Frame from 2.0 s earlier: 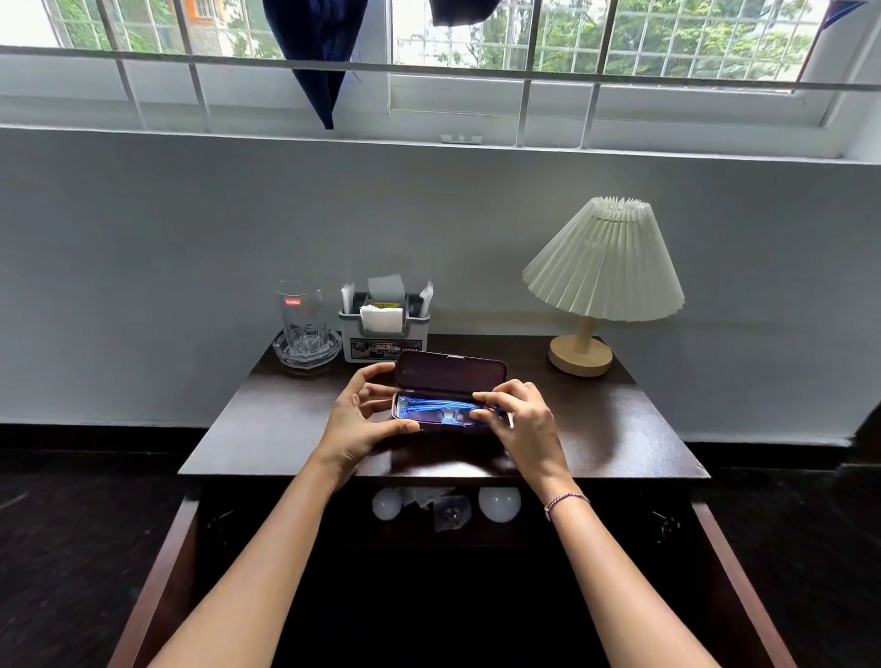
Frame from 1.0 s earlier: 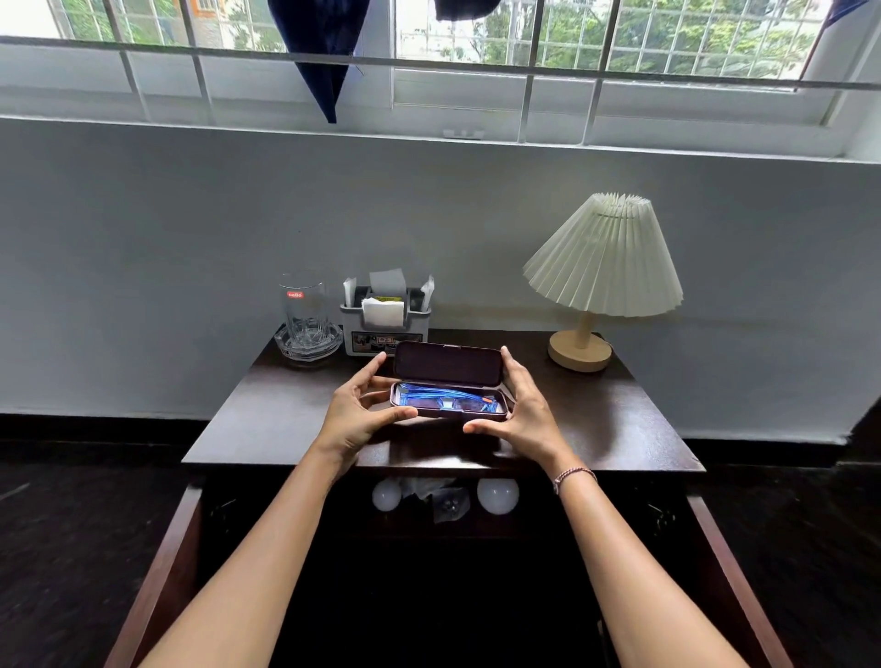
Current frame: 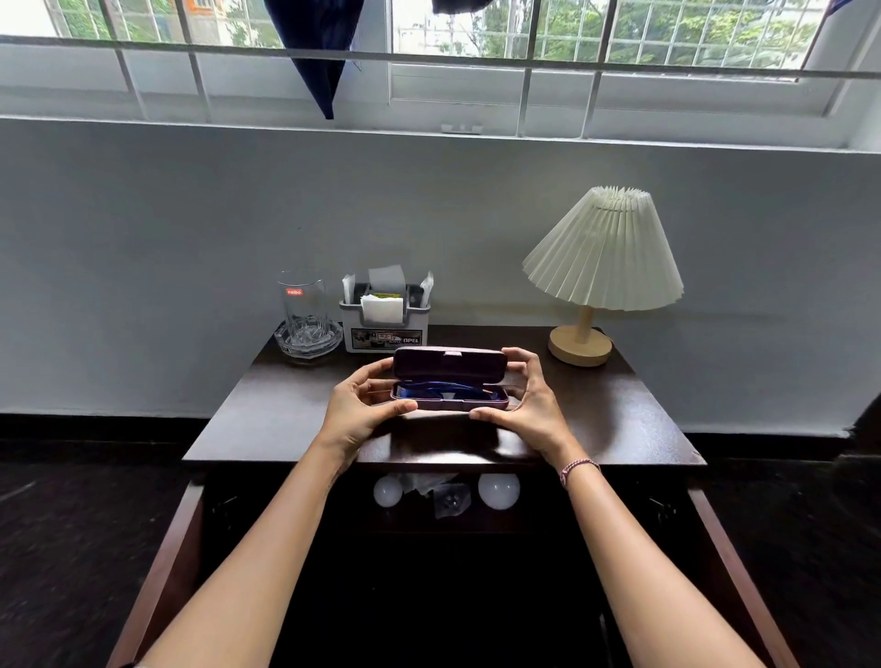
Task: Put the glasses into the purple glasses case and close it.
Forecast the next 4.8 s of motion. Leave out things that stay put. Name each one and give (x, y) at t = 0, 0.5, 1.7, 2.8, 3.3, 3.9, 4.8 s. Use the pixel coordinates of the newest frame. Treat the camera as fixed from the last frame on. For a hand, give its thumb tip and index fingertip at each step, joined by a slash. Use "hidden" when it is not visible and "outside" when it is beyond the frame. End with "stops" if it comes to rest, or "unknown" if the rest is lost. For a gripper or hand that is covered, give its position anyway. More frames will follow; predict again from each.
purple glasses case: (450, 384) (450, 389) (448, 396) (449, 399) (448, 400) (448, 399) (457, 409)
left hand: (415, 409)/(398, 363) (415, 409)/(405, 377) (423, 418)/(418, 376) (422, 420)/(419, 383) (423, 418)/(419, 385) (424, 416)/(420, 383) (435, 423)/(429, 394)
right hand: (468, 416)/(499, 354) (470, 411)/(488, 371) (466, 416)/(468, 380) (468, 422)/(468, 383) (469, 421)/(469, 384) (469, 419)/(468, 382) (485, 432)/(486, 392)

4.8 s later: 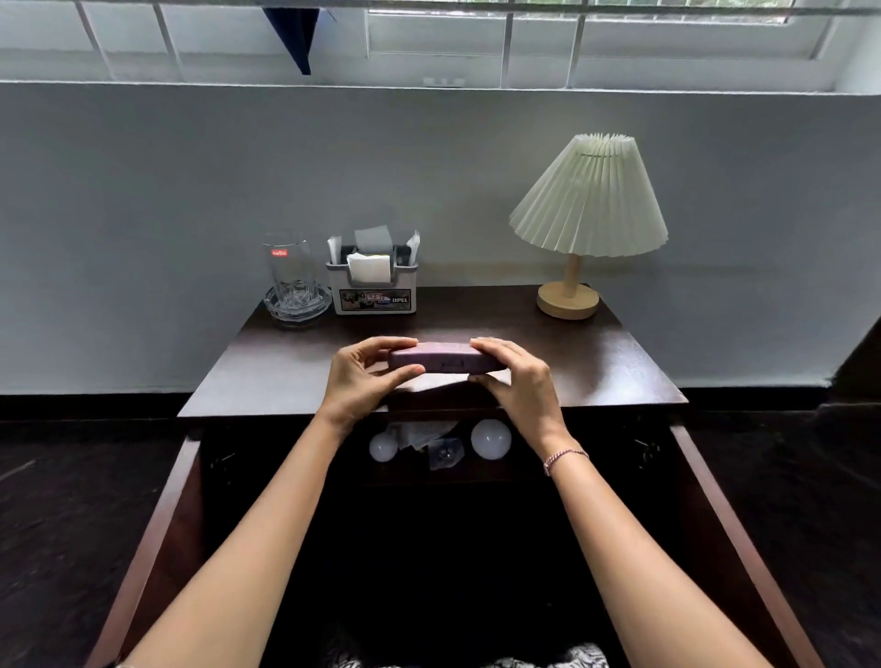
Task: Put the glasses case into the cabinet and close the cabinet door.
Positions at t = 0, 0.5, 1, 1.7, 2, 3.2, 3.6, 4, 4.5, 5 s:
purple glasses case: (446, 358) (509, 447) (500, 474) (490, 459) (488, 453) hidden hidden (485, 440) stops
left hand: (424, 371)/(417, 343) (488, 476)/(479, 440) (484, 498)/(483, 465) (493, 511)/(478, 462) (498, 508)/(477, 462) (450, 475)/(417, 419) (434, 448)/(397, 362) (383, 636)/(330, 496) outside/(230, 640) outside/(144, 658)
right hand: (474, 381)/(474, 341) (547, 469)/(542, 432) (534, 491)/(525, 460) (507, 488)/(516, 452) (498, 489)/(508, 451) (509, 491)/(504, 435) (580, 499)/(556, 418) outside/(621, 571) outside/(725, 661) outside

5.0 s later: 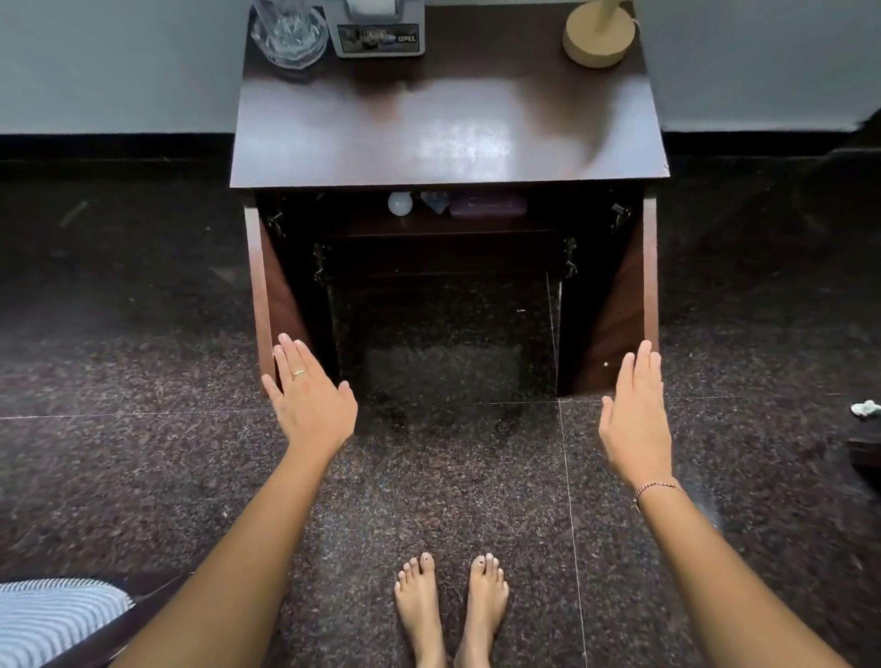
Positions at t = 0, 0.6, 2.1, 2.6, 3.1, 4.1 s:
brown wooden cabinet door: (279, 306) (306, 306) (357, 254) (379, 235) (357, 223) (359, 215)
brown wooden cabinet door: (626, 303) (611, 303) (557, 246) (530, 225) (546, 218) (542, 198)
left hand: (340, 381)/(288, 341) (327, 352)/(309, 355) (400, 281)/(391, 294) (419, 251)/(420, 253) (423, 226)/(423, 230) (444, 239)/(427, 231)
right hand: (610, 394)/(638, 354) (606, 353)/(602, 353) (510, 300)/(499, 295) (477, 254)/(477, 251) (477, 240)/(479, 238) (474, 225)/(482, 226)

